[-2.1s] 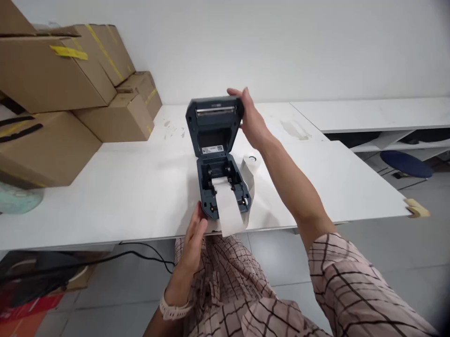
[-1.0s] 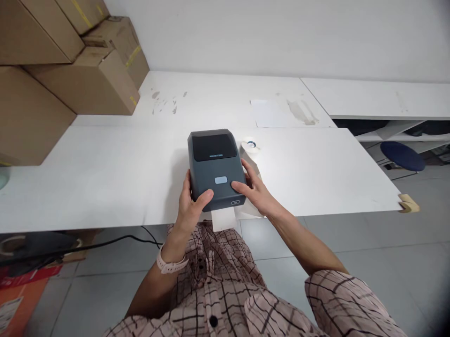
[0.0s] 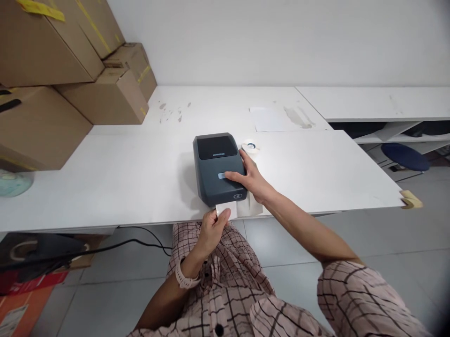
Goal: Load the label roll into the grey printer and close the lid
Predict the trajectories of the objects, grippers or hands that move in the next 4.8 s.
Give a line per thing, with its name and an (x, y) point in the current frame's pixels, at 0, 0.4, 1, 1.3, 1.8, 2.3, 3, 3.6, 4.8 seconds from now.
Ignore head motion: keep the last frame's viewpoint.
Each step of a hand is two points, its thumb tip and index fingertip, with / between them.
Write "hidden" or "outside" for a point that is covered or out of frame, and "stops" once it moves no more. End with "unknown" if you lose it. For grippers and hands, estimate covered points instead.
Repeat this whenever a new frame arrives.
grey label printer: (219, 169) (219, 168) (219, 154) (214, 148) (215, 147) (216, 148) (216, 148) (217, 149) (217, 145)
small narrow paper roll: (218, 169) (218, 169) (218, 169) (218, 169) (215, 171) (295, 153) (273, 165) stops
large white label roll: (250, 150) (250, 150) (250, 150) (250, 150) (250, 150) (250, 150) (250, 150) (253, 142) (217, 161)
left hand: (230, 209)/(224, 226) (226, 208)/(221, 227) (208, 169)/(197, 156) (208, 166)/(195, 153) (200, 170)/(190, 148) (201, 170)/(191, 150) (201, 170)/(188, 150) (201, 170)/(191, 150) (204, 168)/(191, 156)
right hand: (225, 172)/(237, 147) (223, 170)/(237, 144) (256, 107)/(240, 105) (232, 102)/(238, 87) (211, 172)/(207, 170) (294, 160)/(292, 149) (260, 159)/(250, 142) (254, 149)/(241, 140) (224, 214)/(213, 185)

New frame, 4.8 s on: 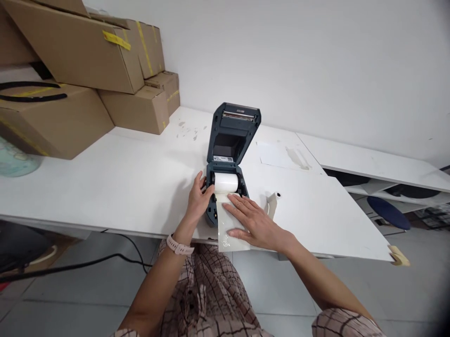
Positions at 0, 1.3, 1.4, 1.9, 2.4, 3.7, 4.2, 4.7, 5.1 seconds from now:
grey label printer: (229, 168) (229, 191) (229, 191) (229, 190) (228, 191) (229, 192) (236, 173) (229, 169) (226, 166)
left hand: (213, 186)/(202, 172) (216, 200)/(202, 185) (217, 202)/(202, 187) (216, 212)/(202, 199) (237, 239)/(225, 240) (210, 215)/(202, 193) (212, 170)/(205, 154) (211, 188)/(205, 166) (211, 189)/(203, 164)
right hand: (227, 237)/(220, 205) (247, 204)/(246, 190) (246, 206)/(242, 194) (245, 205)/(245, 192) (246, 206)/(247, 193) (257, 210)/(252, 194) (261, 158)/(268, 139) (243, 132)/(254, 111) (222, 193)/(212, 171)

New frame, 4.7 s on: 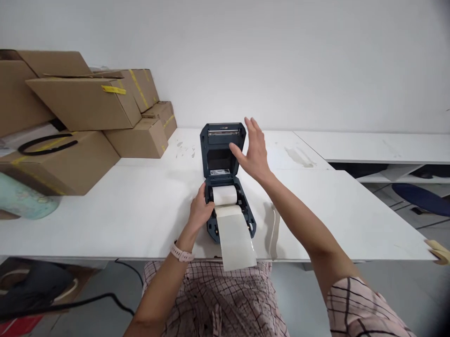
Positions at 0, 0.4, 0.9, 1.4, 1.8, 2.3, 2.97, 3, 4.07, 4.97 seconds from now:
grey label printer: (225, 182) (224, 179) (226, 184) (226, 183) (226, 185) (226, 181) (226, 181) (226, 181) (228, 203) (229, 202)
small narrow paper roll: (280, 201) (280, 201) (280, 201) (280, 201) (292, 196) (222, 203) stops
large white label roll: (224, 195) (222, 196) (262, 177) (255, 186) stops
left hand: (212, 203)/(204, 182) (212, 204)/(202, 180) (213, 203)/(202, 182) (212, 204)/(203, 183) (213, 204)/(204, 183) (213, 205)/(206, 183) (219, 200)/(205, 184) (219, 200)/(205, 183) (202, 203)/(195, 194) (230, 242)/(234, 274)
right hand: (230, 146)/(238, 125) (224, 206)/(211, 185) (260, 187)/(256, 168) (286, 193)/(277, 177) (287, 202)/(274, 193) (224, 205)/(216, 200) (229, 241)/(218, 227) (230, 241)/(218, 227) (245, 209)/(233, 198) (241, 217)/(230, 204)

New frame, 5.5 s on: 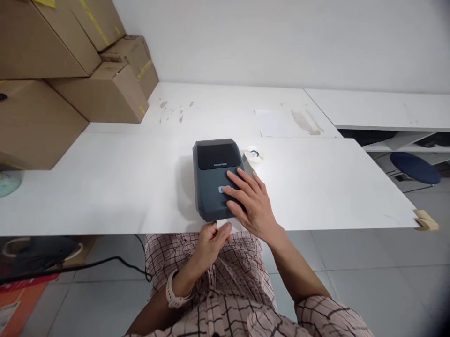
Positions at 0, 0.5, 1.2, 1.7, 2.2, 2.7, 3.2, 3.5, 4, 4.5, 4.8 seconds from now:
grey label printer: (219, 180) (220, 179) (218, 155) (217, 152) (217, 152) (218, 153) (219, 153) (218, 146) (217, 150) stops
small narrow paper roll: (217, 175) (217, 175) (217, 175) (215, 175) (298, 168) (275, 174) stops
large white label roll: (253, 157) (253, 157) (253, 157) (253, 157) (253, 157) (253, 157) (260, 145) (218, 164) (213, 168) stops
left hand: (232, 224)/(226, 243) (173, 202)/(184, 210) (208, 174)/(189, 155) (202, 177)/(186, 152) unknown
right hand: (227, 201)/(220, 189) (252, 214)/(244, 178) (233, 102)/(249, 62) (215, 173)/(211, 174) (296, 174)/(287, 161) (282, 167)/(278, 146) (252, 150)/(248, 137) (218, 181)/(209, 156) (215, 195)/(205, 176) (216, 231)/(208, 205) (216, 230)/(208, 206)

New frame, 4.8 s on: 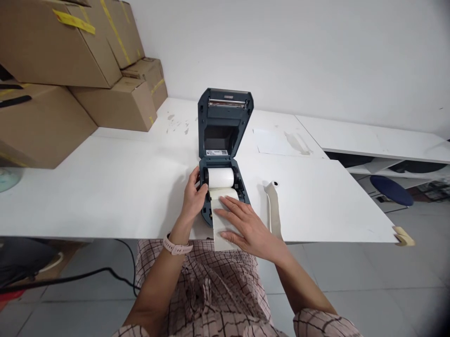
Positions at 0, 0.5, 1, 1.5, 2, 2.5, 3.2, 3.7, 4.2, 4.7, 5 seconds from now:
grey label printer: (222, 161) (223, 160) (228, 171) (224, 187) (225, 186) (224, 187) (226, 186) (227, 188) (226, 168) (222, 160) (223, 160)
left hand: (207, 181)/(201, 165) (222, 214)/(199, 191) (210, 211)/(192, 191) (214, 202)/(200, 183) (216, 210)/(204, 190) (231, 230)/(227, 238) (202, 217)/(196, 200) (202, 219)/(198, 194) (210, 184)/(201, 162) (206, 186)/(203, 166) (206, 187)/(202, 166)
right hand: (220, 235)/(213, 212) (248, 167)/(245, 141) (277, 127)/(247, 122) (243, 197)/(243, 181) (243, 200)/(243, 184) (244, 199)/(242, 184) (222, 209)/(219, 199) (258, 217)/(255, 195) (248, 136)/(257, 103) (210, 177)/(202, 158) (218, 192)/(201, 160)

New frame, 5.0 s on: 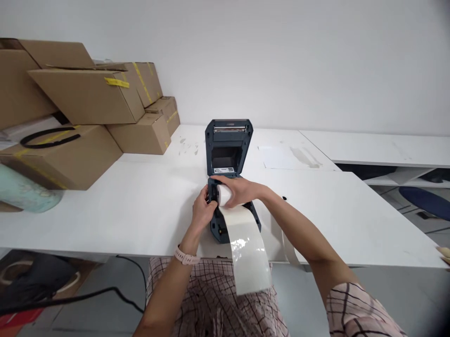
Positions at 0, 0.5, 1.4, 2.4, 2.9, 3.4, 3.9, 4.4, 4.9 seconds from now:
grey label printer: (230, 176) (230, 180) (230, 179) (230, 178) (229, 179) (236, 201) (233, 202) stops
small narrow paper roll: (283, 198) (283, 198) (276, 193) (229, 200) (229, 200) hidden hidden hidden hidden
large white label roll: (228, 194) (268, 179) (262, 185) stops
left hand: (215, 202)/(211, 182) (215, 202)/(209, 183) (215, 201)/(210, 183) (223, 198)/(210, 181) (223, 204)/(213, 188) unknown
right hand: (226, 207)/(210, 177) (266, 185)/(261, 163) (272, 206)/(256, 192) (237, 235)/(224, 224) (261, 124)/(251, 118) (262, 193)/(245, 179) (251, 211)/(252, 194) (252, 211)/(254, 196) (248, 209)/(255, 189)

